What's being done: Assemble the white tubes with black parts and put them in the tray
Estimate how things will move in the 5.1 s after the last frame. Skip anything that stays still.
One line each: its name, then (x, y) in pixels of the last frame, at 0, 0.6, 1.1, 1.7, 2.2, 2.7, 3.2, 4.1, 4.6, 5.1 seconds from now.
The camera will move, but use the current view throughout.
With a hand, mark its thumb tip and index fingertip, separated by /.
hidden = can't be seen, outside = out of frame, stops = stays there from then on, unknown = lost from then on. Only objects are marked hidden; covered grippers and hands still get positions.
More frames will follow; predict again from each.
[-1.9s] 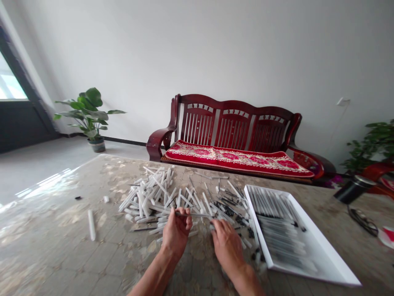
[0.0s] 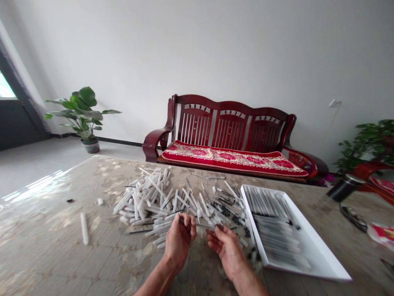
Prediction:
white pen tube with black tip: (201, 226) (202, 227) (208, 230) (270, 226) (274, 227) (264, 217) hidden hidden hidden hidden
white pen tube: hidden hidden hidden hidden hidden hidden (179, 217) (187, 220) (185, 217) (180, 214)
thin black pen refill: hidden hidden hidden hidden hidden hidden hidden (221, 208) (225, 205) (210, 218)
left hand: (183, 212)/(185, 225) (185, 209)/(186, 222) (192, 213)/(197, 223) (192, 214)/(200, 216) (192, 213)/(194, 213) (182, 212)/(184, 215) (180, 211)/(183, 217) (199, 223)/(199, 221) (192, 213)/(192, 218) (184, 210)/(184, 213)
right hand: (214, 226)/(213, 227) (214, 232)/(208, 231) (221, 237)/(213, 237) (280, 228)/(274, 228) (290, 232)/(283, 232) (268, 224)/(262, 222) (222, 216)/(220, 213) (226, 212)/(224, 211) (234, 211)/(231, 209) (223, 223)/(219, 225)

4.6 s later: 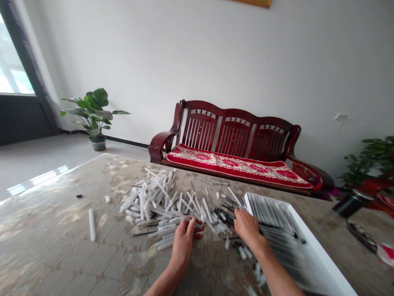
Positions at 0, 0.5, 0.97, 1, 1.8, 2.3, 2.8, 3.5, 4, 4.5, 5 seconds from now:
white pen tube: (190, 220) (185, 218) (186, 219) (185, 219) (187, 219) (195, 223) (200, 228) (195, 224) stops
thin black pen refill: (229, 212) (214, 224) (211, 229) (211, 229) (212, 227) (214, 234) hidden hidden hidden hidden hidden
small black pen tip: hidden hidden hidden hidden hidden hidden hidden (232, 207) (216, 226) (211, 227) (211, 229)
left hand: (198, 217)/(197, 222) (189, 213)/(189, 217) (189, 214)/(189, 217) (189, 215)/(189, 217) (194, 216)/(192, 220) (201, 220)/(200, 225) (209, 228)/(206, 231) (206, 224)/(203, 225) (204, 222)/(202, 223) (203, 223)/(201, 223) (207, 226)/(202, 225)
right hand: (238, 218)/(235, 217) (228, 230)/(223, 232) (227, 235)/(222, 237) (227, 235)/(222, 237) (230, 234)/(223, 236) (225, 240)/(220, 241) (218, 224)/(216, 229) (234, 208)/(231, 209) (216, 224)/(214, 224) (211, 229)/(211, 228) (213, 229)/(211, 230)

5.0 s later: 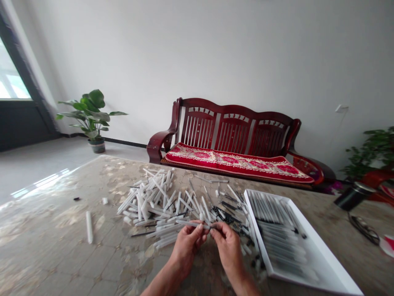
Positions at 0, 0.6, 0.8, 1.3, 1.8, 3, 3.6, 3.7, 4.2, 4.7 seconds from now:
white pen tube: (193, 224) (199, 228) (199, 228) (200, 229) (199, 228) (200, 227) (190, 221) (193, 215) (204, 224) (207, 225)
small black pen tip: (210, 228) (212, 232) (213, 232) (215, 233) (213, 233) (215, 235) (194, 244) hidden hidden hidden
left hand: (205, 225)/(201, 224) (208, 229)/(205, 229) (209, 228)/(206, 230) (211, 230)/(207, 230) (212, 230)/(208, 232) (212, 231)/(208, 232) (193, 217)/(198, 221) (198, 219)/(200, 222) (201, 228)/(205, 225) (202, 229)/(205, 226)
right hand: (212, 228)/(210, 229) (214, 226)/(211, 237) (217, 226)/(212, 239) (217, 228)/(213, 240) (214, 230)/(212, 240) (219, 226)/(211, 247) (228, 223)/(225, 226) (226, 226)/(224, 227) (219, 233)/(213, 231) (220, 226)/(217, 219)

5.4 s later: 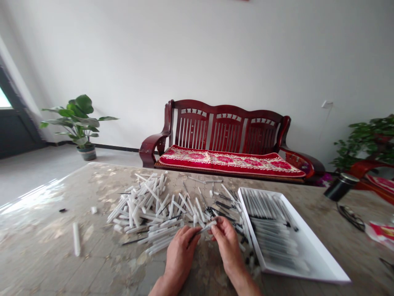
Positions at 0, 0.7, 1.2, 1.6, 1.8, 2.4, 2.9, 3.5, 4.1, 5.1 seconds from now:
white pen tube: (205, 229) (206, 233) (204, 232) (210, 241) (238, 222) (274, 227) hidden hidden hidden hidden
thin black pen refill: hidden hidden hidden hidden hidden hidden hidden hidden (221, 212) (207, 222)
left hand: (199, 235)/(203, 230) (199, 237)/(203, 232) (201, 238)/(203, 233) (206, 245)/(208, 235) (197, 235)/(201, 228) (197, 236)/(201, 236) (189, 230)/(194, 229) (191, 228)/(196, 227) (190, 221)/(191, 227) (186, 218)/(187, 220)
right hand: (211, 224)/(212, 221) (213, 228)/(215, 229) (213, 232)/(204, 227) (225, 236)/(218, 240) (256, 223)/(250, 223) (289, 234)/(282, 231) (222, 228)/(221, 225) (209, 219)/(208, 219) (226, 217)/(222, 214) (216, 219)/(212, 220)

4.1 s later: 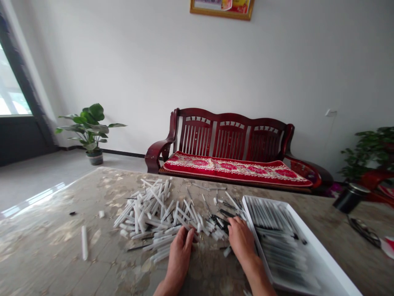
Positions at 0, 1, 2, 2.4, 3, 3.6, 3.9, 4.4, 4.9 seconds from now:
white pen tube: (184, 224) (187, 227) (190, 229) (193, 232) (194, 229) (187, 229) stops
thin black pen refill: (225, 220) (211, 230) (203, 235) (205, 237) hidden hidden hidden hidden hidden
left hand: (195, 228)/(196, 235) (191, 225)/(192, 228) (194, 227)/(193, 229) (196, 229)/(193, 231) (209, 241)/(207, 233) (192, 228)/(189, 226) (192, 226)/(189, 225) (194, 226)/(191, 225) (196, 227)/(193, 226)
right hand: (231, 226)/(227, 223) (221, 227)/(217, 228) (209, 240)/(204, 239) (207, 238)/(205, 237) (196, 254)/(195, 229) (220, 234)/(215, 230) (225, 232)/(219, 230) (220, 226)/(218, 226) (218, 228)/(216, 225)

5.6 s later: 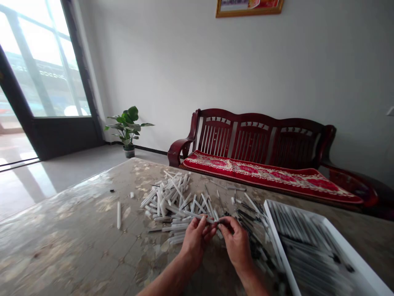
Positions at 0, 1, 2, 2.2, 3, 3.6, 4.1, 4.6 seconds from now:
white pen tube: (202, 219) (204, 221) (210, 226) (211, 226) (216, 226) (220, 223) (227, 237) (228, 237)
left hand: (208, 215)/(205, 219) (213, 220)/(210, 223) (218, 225)/(216, 227) (219, 227)/(216, 229) (217, 225)/(218, 225) (216, 231)/(219, 229) (220, 242)/(225, 240) (221, 243)/(226, 241)
right hand: (221, 223)/(218, 223) (222, 228)/(217, 223) (223, 230)/(221, 219) (226, 227)/(220, 220) (223, 224)/(213, 223) (253, 237)/(249, 237) (247, 254)/(240, 252) (244, 238)/(241, 237)

